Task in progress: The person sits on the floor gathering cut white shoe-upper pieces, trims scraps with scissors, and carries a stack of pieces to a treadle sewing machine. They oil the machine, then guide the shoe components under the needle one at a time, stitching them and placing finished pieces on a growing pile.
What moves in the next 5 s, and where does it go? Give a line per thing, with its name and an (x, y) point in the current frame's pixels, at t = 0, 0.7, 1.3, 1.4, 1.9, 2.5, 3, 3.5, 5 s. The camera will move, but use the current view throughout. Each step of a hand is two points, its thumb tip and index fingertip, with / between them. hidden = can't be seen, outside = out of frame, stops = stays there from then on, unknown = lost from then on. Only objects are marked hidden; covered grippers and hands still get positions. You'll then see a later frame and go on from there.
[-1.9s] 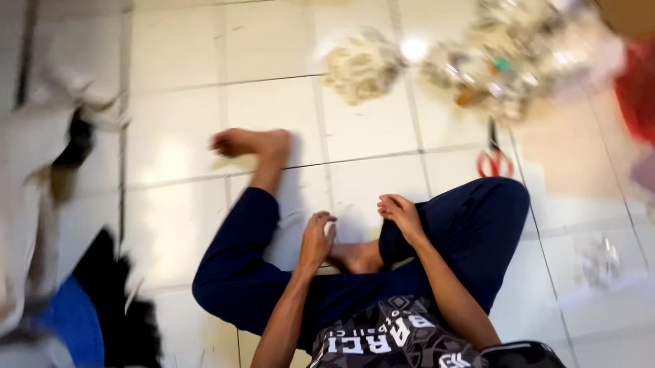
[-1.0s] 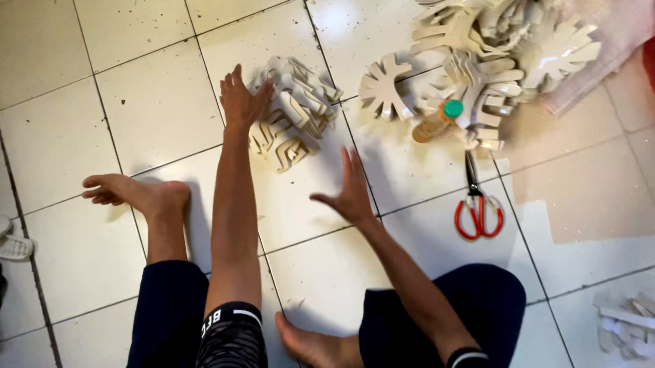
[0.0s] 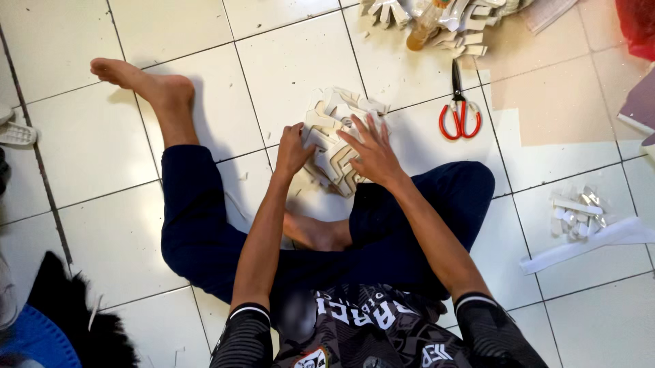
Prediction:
stack of cream shoe-upper cutouts: (338, 141) (340, 139) (341, 138) (343, 137) (345, 163) (351, 173) (322, 131) (412, 150) (461, 174)
red-handled scissors: (458, 104) (458, 104) (458, 104) (458, 104) (458, 104) (458, 104) (439, 116) hidden (477, 232)
bundle of short white strips: (578, 213) (578, 213) (578, 213) (578, 213) (578, 213) (578, 213) (578, 213) (578, 213) (495, 192)
left hand: (317, 142)/(304, 118) (311, 152)/(305, 122) (324, 110)/(303, 90) (328, 107)/(294, 88) (357, 181)/(330, 137) (363, 192)/(331, 152) (323, 141)/(315, 128) (416, 170)/(415, 148) (478, 189)/(472, 170)
right hand: (351, 159)/(344, 132) (366, 171)/(358, 155) (361, 172)/(348, 131) (353, 180)/(348, 126) (349, 187)/(349, 136) (357, 152)/(359, 134) (428, 124)/(457, 99) (410, 207)/(419, 193) (505, 196)/(527, 176)

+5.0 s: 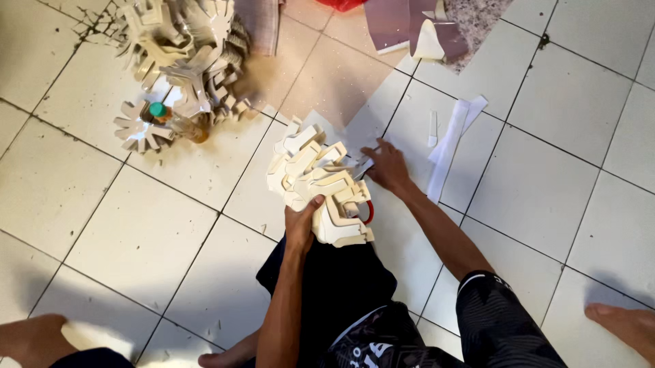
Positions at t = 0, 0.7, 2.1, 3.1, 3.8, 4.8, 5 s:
stack of cream shoe-upper cutouts: (319, 184) (304, 195) (290, 221) (285, 250) (276, 266) (101, 319) (109, 326)
red-handled scissors: (368, 212) (355, 213) (340, 235) (338, 260) hidden hidden hidden
bundle of short white strips: (360, 166) (355, 166) (360, 177) (335, 202) (293, 202) hidden hidden
left hand: (321, 198)/(312, 183) (302, 205)/(297, 193) (285, 232)/(283, 218) (284, 260)/(279, 244) (286, 278)/(259, 263) (89, 317)/(93, 339) (89, 328)/(99, 337)
right hand: (362, 168)/(359, 143) (354, 171)/(362, 148) (349, 178)/(356, 157) (320, 198)/(314, 192) (277, 200)/(274, 195) (242, 206)/(248, 206) (231, 221)/(240, 221)

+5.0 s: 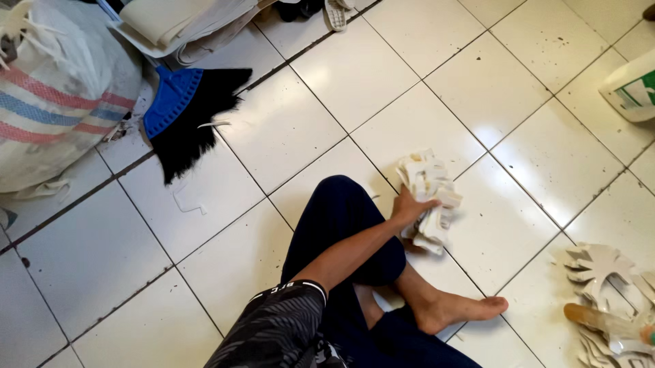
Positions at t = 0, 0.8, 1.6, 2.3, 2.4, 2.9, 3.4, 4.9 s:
bundle of short white strips: hidden (337, 234) (334, 218) (335, 220) (335, 223) stops
cream and glossy pink sheets: (205, 26) (205, 26) outside (287, 86) (291, 112) (292, 123) (292, 123) (325, 104)
folded cream material strips: (164, 20) (164, 20) (170, 4) (267, 105) (274, 130) (280, 110) hidden (164, 22)
left hand: (444, 201)/(419, 184) (278, 105)/(266, 97) (165, 31)/(162, 32) (294, 191)/(300, 190) (301, 211)/(302, 212) (277, 136)/(267, 133) (189, 32)/(138, 12) (302, 158)/(283, 125)
right hand: (468, 319)/(464, 325) (334, 224)/(329, 215) (324, 209)/(324, 213) (325, 214)/(325, 214) stops

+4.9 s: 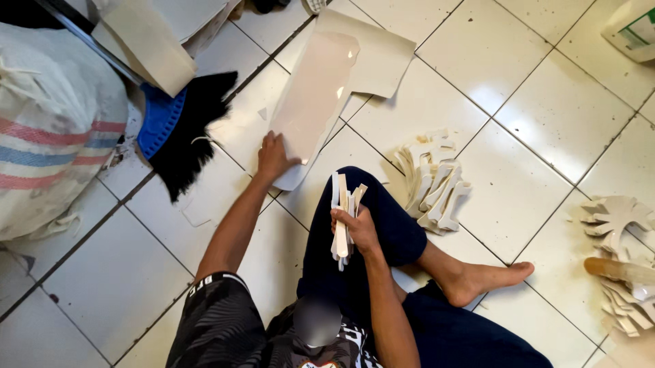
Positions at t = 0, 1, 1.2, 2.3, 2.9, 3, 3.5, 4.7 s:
stack of cream shoe-upper cutouts: (432, 181) (432, 181) (432, 181) (430, 184) (442, 177) (444, 176) (450, 175) (493, 367)
bundle of short white strips: (344, 217) (346, 216) (346, 215) (433, 280) (452, 225) (451, 223) (457, 225) outside
cream and glossy pink sheets: (317, 94) (246, 21) (186, 17) (202, 37) (202, 37) (202, 37) (202, 37) hidden
left hand: (303, 153)/(279, 122) (204, 29)/(193, 11) outside (426, 164)/(388, 156) (469, 193)/(420, 161) (469, 192)/(423, 160) (470, 192)/(432, 159) outside
right hand: (333, 210)/(335, 212) (335, 209)/(335, 210) (335, 208)/(334, 207) (437, 262)/(433, 261) (454, 200)/(452, 200) (453, 199)/(451, 199) (462, 200)/(458, 200) outside

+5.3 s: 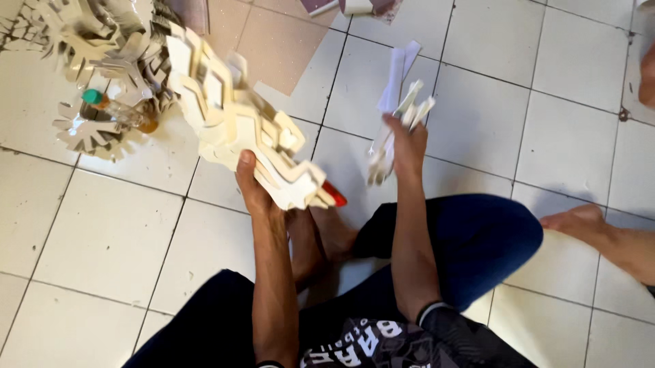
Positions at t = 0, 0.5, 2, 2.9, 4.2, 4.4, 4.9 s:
stack of cream shoe-upper cutouts: (242, 121) (199, 118) hidden hidden outside hidden outside
red-handled scissors: (332, 193) (278, 149) hidden hidden hidden hidden outside
bundle of short white strips: (399, 133) (373, 92) hidden hidden outside outside outside
long white crossed strips: (397, 80) (364, 56) hidden hidden hidden hidden hidden
left hand: (245, 159)/(254, 140) (202, 130)/(212, 122) unknown
right hand: (383, 118)/(388, 115) (361, 79)/(380, 74) unknown

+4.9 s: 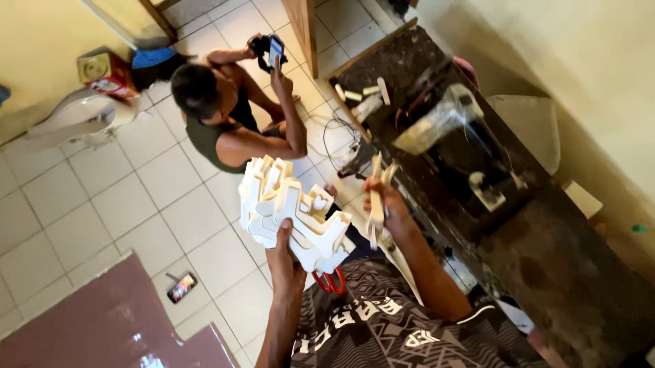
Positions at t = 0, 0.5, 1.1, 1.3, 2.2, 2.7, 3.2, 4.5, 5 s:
stack of cream shoe-upper cutouts: (291, 213) (285, 105) (290, 59) (284, 43) (289, 10) outside outside outside outside
red-handled scissors: (330, 280) (315, 163) (302, 112) (294, 96) (285, 58) (322, 9) outside outside outside
bundle of short white strips: (379, 200) (374, 105) (383, 80) (386, 74) (386, 69) (389, 66) (391, 69) (384, 88) (384, 88)
left hand: (288, 223)/(280, 209) (280, 107)/(274, 106) (279, 55)/(277, 61) (276, 39)/(273, 44) (284, 5)/(282, 10) outside outside outside outside
right hand: (370, 182)/(367, 182) (367, 85)/(372, 90) (382, 47)/(387, 53) (392, 32)/(396, 40) (383, 74)/(396, 67) (378, 76)/(397, 73) (372, 80)/(398, 76) (400, 21)/(398, 31) (360, 49)/(354, 60)

